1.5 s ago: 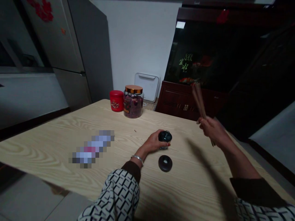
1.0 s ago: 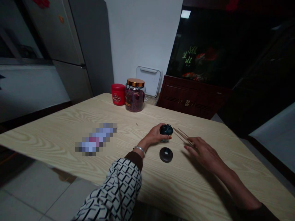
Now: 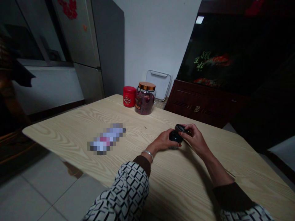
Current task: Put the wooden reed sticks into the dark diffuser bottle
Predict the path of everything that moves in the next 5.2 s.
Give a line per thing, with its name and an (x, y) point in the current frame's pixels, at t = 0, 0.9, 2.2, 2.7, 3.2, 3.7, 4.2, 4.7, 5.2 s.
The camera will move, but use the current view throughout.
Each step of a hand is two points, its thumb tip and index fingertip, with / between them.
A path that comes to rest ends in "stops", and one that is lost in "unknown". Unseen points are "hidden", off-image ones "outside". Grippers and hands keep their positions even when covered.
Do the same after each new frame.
dark glass diffuser bottle: (175, 139) (176, 139) (175, 139) (178, 152) (183, 158) (183, 158) (183, 158) (180, 153) (178, 150)
round dark bottle cap: (180, 129) (181, 129) (181, 131) (186, 143) (187, 144) (187, 144) (187, 144) (182, 141) (183, 140)
left hand: (181, 146)/(178, 134) (181, 146)/(179, 133) (180, 146)/(179, 134) (182, 163)/(181, 142) (175, 139)/(161, 143) (180, 74)/(175, 107) (170, 103)/(166, 125) unknown
right hand: (180, 132)/(185, 129) (184, 131)/(186, 121) (179, 134)/(180, 127) (181, 146)/(183, 136) (217, 137)/(210, 153) outside/(264, 126) (247, 117)/(228, 143) (174, 142)/(181, 139) (179, 144)/(180, 134)

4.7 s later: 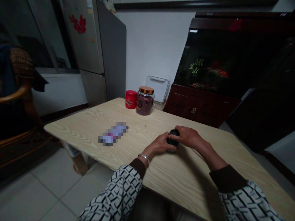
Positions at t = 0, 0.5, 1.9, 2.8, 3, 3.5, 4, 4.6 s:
round dark bottle cap: (175, 133) (176, 133) (180, 127) (177, 159) stops
wooden reed stick: hidden hidden hidden hidden (194, 143) (195, 139) (199, 116) (183, 123)
right hand: (169, 135)/(176, 133) (173, 136)/(174, 129) (182, 133)/(176, 121) (192, 150)/(192, 148) (197, 150)/(196, 152) (197, 141)/(196, 141) (195, 119)/(196, 117) (179, 128)/(179, 129)

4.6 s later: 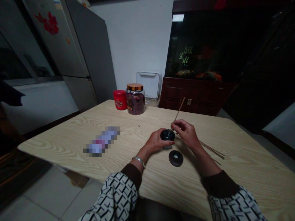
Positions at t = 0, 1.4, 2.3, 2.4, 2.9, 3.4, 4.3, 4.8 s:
wooden reed stick: hidden (201, 114) (185, 114) (185, 114) (185, 114) (185, 114) hidden hidden
wooden reed stick: hidden hidden hidden hidden (193, 138) (199, 122) (179, 116) hidden
right hand: (173, 124)/(173, 124) (199, 117)/(200, 114) (194, 124)/(192, 125) (197, 130)/(195, 130) (195, 137)/(195, 139) (199, 121)/(200, 121) (178, 121)/(179, 121) (195, 137)/(194, 137)

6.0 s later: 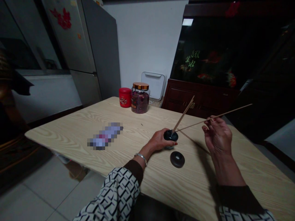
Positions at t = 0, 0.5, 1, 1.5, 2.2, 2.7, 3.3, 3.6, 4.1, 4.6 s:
wooden reed stick: (213, 118) (194, 114) (192, 116) (192, 116) (192, 116) hidden hidden hidden hidden hidden
wooden reed stick: hidden hidden hidden (195, 142) (212, 119) (204, 112) hidden hidden hidden hidden
wooden reed stick: hidden hidden hidden hidden (195, 143) (195, 143) (195, 143) (195, 143) (200, 126) (212, 113)
right hand: (211, 120)/(214, 118) (187, 121)/(188, 120) (197, 138)/(196, 138) (197, 142)/(196, 143) (211, 121)/(213, 118) (195, 118)/(195, 116) (195, 134)/(194, 134) (197, 143)/(197, 144) (201, 129)/(201, 128) (203, 117)/(207, 115)

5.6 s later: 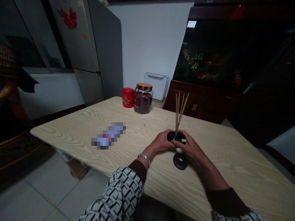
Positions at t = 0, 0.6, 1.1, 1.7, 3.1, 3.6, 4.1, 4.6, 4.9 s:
dark glass diffuser bottle: (174, 139) (176, 124) (178, 125) (178, 125) hidden (175, 139) stops
round dark bottle cap: (180, 161) (180, 161) (180, 161) (180, 161) (180, 161) (180, 161) (180, 161) (180, 160) (197, 136)
bunch of wooden reed sticks: (180, 112) (180, 112) (180, 112) (180, 112) (180, 112) (189, 112) (208, 148) (218, 158) (218, 158)
left hand: (177, 147)/(175, 134) (172, 140)/(168, 127) (170, 140)/(173, 127) (260, 126)/(236, 48) (173, 137)/(172, 131) (180, 148)/(178, 135) (181, 148)/(177, 136) (180, 148)/(177, 134) (180, 148)/(176, 134)
right hand: (173, 141)/(174, 132) (174, 123)/(179, 119) (194, 137)/(191, 128) unknown

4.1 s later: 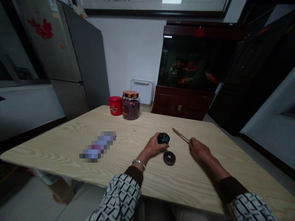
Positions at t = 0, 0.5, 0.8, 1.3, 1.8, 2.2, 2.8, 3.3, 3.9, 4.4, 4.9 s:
round dark bottle cap: (169, 158) (169, 157) (179, 133) (165, 131) (165, 130) (165, 132) stops
bunch of wooden reed sticks: (189, 142) (182, 145) stops
left hand: (168, 146)/(165, 136) (168, 146)/(164, 135) (167, 146)/(163, 134) (167, 147)/(164, 135) (166, 147)/(164, 135) (167, 146)/(164, 135) (167, 147)/(164, 136) (166, 147)/(164, 137) (160, 145)/(153, 145) (147, 83)/(151, 107) (147, 107)/(147, 125)
right hand: (190, 142)/(190, 143) (170, 164)/(167, 151) (175, 139)/(174, 128) (164, 134)/(167, 128) (160, 131)/(165, 125) (167, 120)/(172, 119) (165, 136)/(162, 126) (165, 137)/(162, 129) (180, 132)/(181, 141) (224, 86)/(208, 111) (200, 108)/(193, 129)

